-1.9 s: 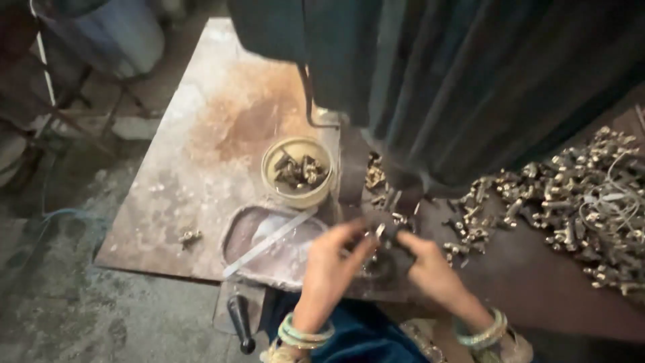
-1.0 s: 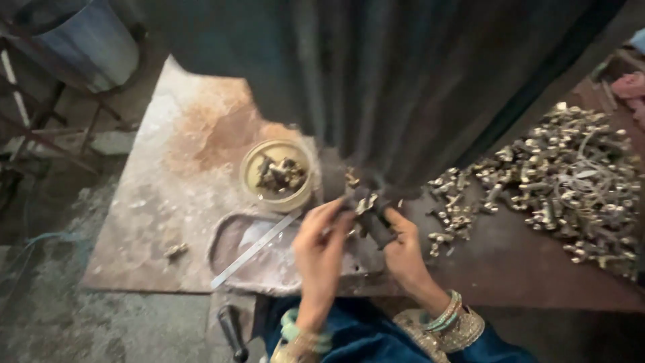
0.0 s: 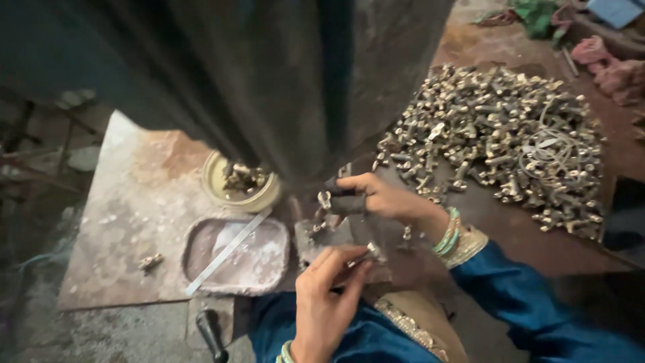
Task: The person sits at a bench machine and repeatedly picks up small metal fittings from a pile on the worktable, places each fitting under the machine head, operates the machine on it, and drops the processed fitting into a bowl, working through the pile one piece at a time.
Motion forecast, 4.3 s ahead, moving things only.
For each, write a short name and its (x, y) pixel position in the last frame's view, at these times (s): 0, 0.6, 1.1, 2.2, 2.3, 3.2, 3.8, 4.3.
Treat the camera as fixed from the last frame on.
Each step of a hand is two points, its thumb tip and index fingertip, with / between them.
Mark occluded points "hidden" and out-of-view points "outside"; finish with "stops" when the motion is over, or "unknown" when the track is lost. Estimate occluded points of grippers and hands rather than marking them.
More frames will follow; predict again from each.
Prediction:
black-handled tool with metal wing fitting: (341, 200) (340, 203) (348, 222) (344, 213) (345, 210) (350, 209) (351, 217) (362, 248)
small brass fitting: (363, 255) (323, 233) hidden (293, 278) (303, 282) (321, 252) (299, 255) (312, 259)
left hand: (363, 264)/(359, 250) (337, 256)/(339, 239) (316, 293)/(321, 281) (296, 284)/(293, 276) (305, 288)/(301, 280) (329, 272)/(322, 247) (312, 261)/(301, 240) (311, 263)/(315, 243)
right hand: (338, 206)/(323, 200) (340, 213)/(324, 205) (352, 234)/(334, 218) (352, 228)/(336, 203) (353, 226)/(335, 203) (363, 226)/(354, 198) (366, 233)/(353, 205) (373, 256)/(365, 233)

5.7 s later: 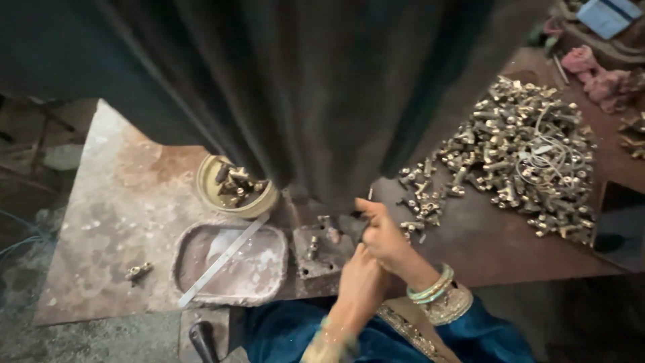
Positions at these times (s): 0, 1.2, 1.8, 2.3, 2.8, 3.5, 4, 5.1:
black-handled tool with metal wing fitting: (353, 220) (347, 203) (346, 214) (350, 214) (350, 214) (347, 216) (344, 216) (346, 246)
small brass fitting: hidden (331, 234) (290, 247) (256, 257) (265, 266) (325, 280) (309, 251) (307, 257)
left hand: (381, 255)/(382, 248) (343, 260)/(346, 240) (330, 304)/(336, 293) (263, 266)/(264, 258) (268, 269)/(267, 259) (330, 282)/(325, 272) (309, 268)/(305, 254) (311, 259)/(305, 243)
right hand: (355, 231)/(336, 211) (343, 214)/(325, 205) (354, 227)/(341, 209) (355, 233)/(340, 206) (355, 233)/(339, 210) (353, 232)/(338, 209) (354, 232)/(335, 206) (366, 266)/(349, 248)

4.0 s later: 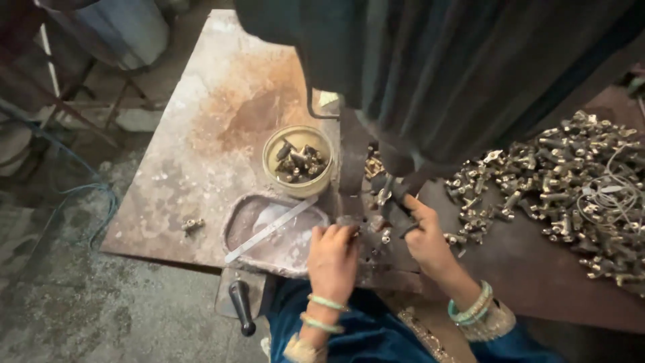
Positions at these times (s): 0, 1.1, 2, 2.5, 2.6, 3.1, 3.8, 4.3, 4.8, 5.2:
black-handled tool with metal wing fitting: (394, 208) (389, 238) (400, 214) (388, 209) (390, 204) (401, 191) (393, 210) (402, 214) stops
small brass fitting: (355, 234) (356, 236) (368, 201) hidden hidden hidden hidden hidden hidden hidden
small brass fitting: hidden hidden hidden hidden (429, 262) (396, 238) hidden hidden (296, 243) (304, 246)
left hand: (352, 250)/(351, 235) (361, 239)/(357, 223) (384, 215)/(381, 197) (443, 263)/(432, 253) (435, 264)/(428, 255) (393, 265)/(414, 241) (410, 270)/(409, 250) (400, 255)/(409, 235) (302, 244)/(302, 236) (314, 238)/(315, 232)
right hand: (402, 225)/(387, 196) (406, 261)/(392, 240) (399, 223)/(390, 205) (396, 217)/(396, 193) (396, 209)/(392, 189) (396, 203)/(381, 194) (392, 217)/(377, 200) (398, 221)/(387, 203) (407, 232)/(394, 206) (406, 230)/(399, 199)

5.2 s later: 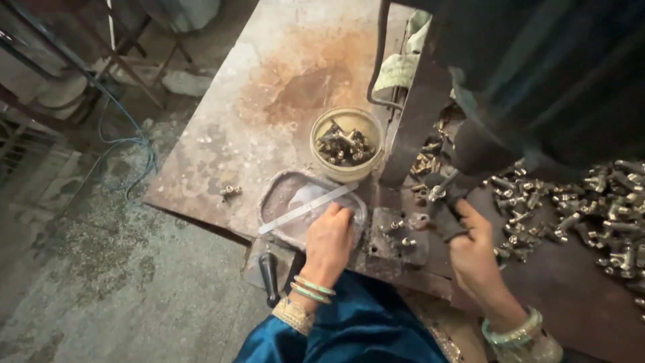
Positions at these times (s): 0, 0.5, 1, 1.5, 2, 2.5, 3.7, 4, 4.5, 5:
black-handled tool with metal wing fitting: (443, 208) (438, 210) (445, 208) (440, 209) (442, 212) (427, 237) (441, 214) (418, 207) (447, 198) (451, 197)
small brass fitting: (340, 227) (348, 232) (380, 260) (378, 249) (376, 239) (394, 233) (401, 205) hidden hidden hidden
small brass fitting: hidden hidden hidden hidden hidden hidden hidden hidden (442, 270) (413, 231)
left hand: (350, 221)/(352, 215) (348, 237)/(350, 229) (388, 261)/(389, 250) (398, 238)/(395, 220) (387, 246)/(380, 223) (388, 241)/(405, 224) (419, 205)/(419, 192) (479, 263)/(488, 240) (447, 289)/(452, 266) (412, 250)/(420, 227)
right hand: (447, 229)/(445, 196) (442, 232)/(431, 200) (440, 219)/(431, 198) (440, 225)/(436, 199) (440, 223)/(428, 196) (444, 257)/(439, 226) (449, 224)/(450, 205) (424, 218)/(433, 195) (441, 201)/(426, 195) (446, 203)/(429, 192)

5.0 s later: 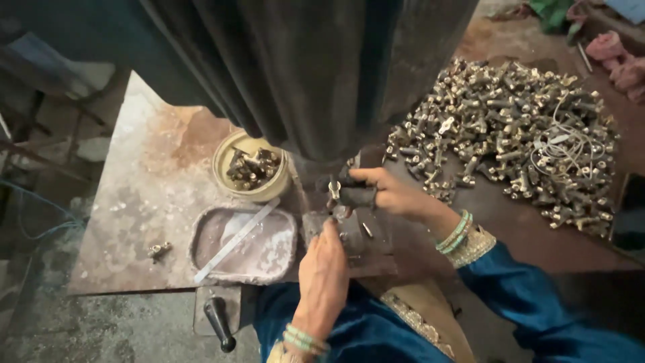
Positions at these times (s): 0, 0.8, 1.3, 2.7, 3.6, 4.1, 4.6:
black-handled tool with metal wing fitting: (350, 191) (354, 200) (351, 200) (351, 197) (355, 206) (355, 217) (357, 205)
small brass fitting: (335, 230) (294, 259) (271, 228) (319, 237) (285, 215) (297, 229) (303, 232)
left hand: (340, 248)/(340, 224) (291, 273)/(299, 252) (274, 245)/(275, 233) (322, 254)/(314, 233) (299, 230)/(281, 205) (296, 233)/(295, 207) (303, 233)/(306, 214)
right hand: (346, 197)/(332, 192) (357, 215)/(341, 195) (355, 215)/(337, 194) (357, 213)/(340, 194) (359, 212)/(348, 196) (355, 221)/(349, 203) (372, 230)/(364, 205)

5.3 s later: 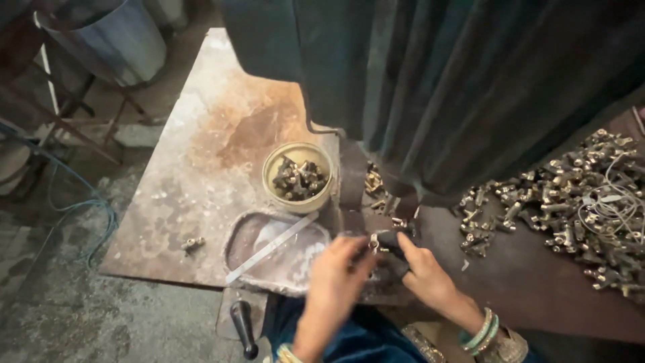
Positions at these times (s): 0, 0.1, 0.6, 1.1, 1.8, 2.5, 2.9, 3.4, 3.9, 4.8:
black-handled tool with metal wing fitting: (389, 247) (395, 231) (393, 221) (392, 220) (401, 213) (396, 226) stops
small brass fitting: (361, 252) (373, 235) hidden hidden hidden hidden hidden hidden hidden hidden
small brass fitting: hidden hidden hidden (459, 214) (383, 260) (336, 251) (312, 247) (317, 261) (354, 289) (345, 248)
left hand: (364, 244)/(360, 227) (385, 245)/(379, 224) (395, 277)/(400, 262) (426, 232)/(418, 214) (386, 291)/(402, 263) (379, 293)/(382, 280) (314, 264)/(315, 252) (320, 267)/(320, 260) (359, 287)/(357, 278) (354, 260)/(348, 244)
right hand: (406, 267)/(391, 234) (398, 257)/(388, 222) (405, 235)/(396, 216) (393, 232)/(386, 215) (399, 223)/(383, 210) (402, 241)/(392, 216) (398, 242)/(386, 222) (397, 241)/(387, 221) (398, 241)/(384, 214) (392, 236)/(379, 218)

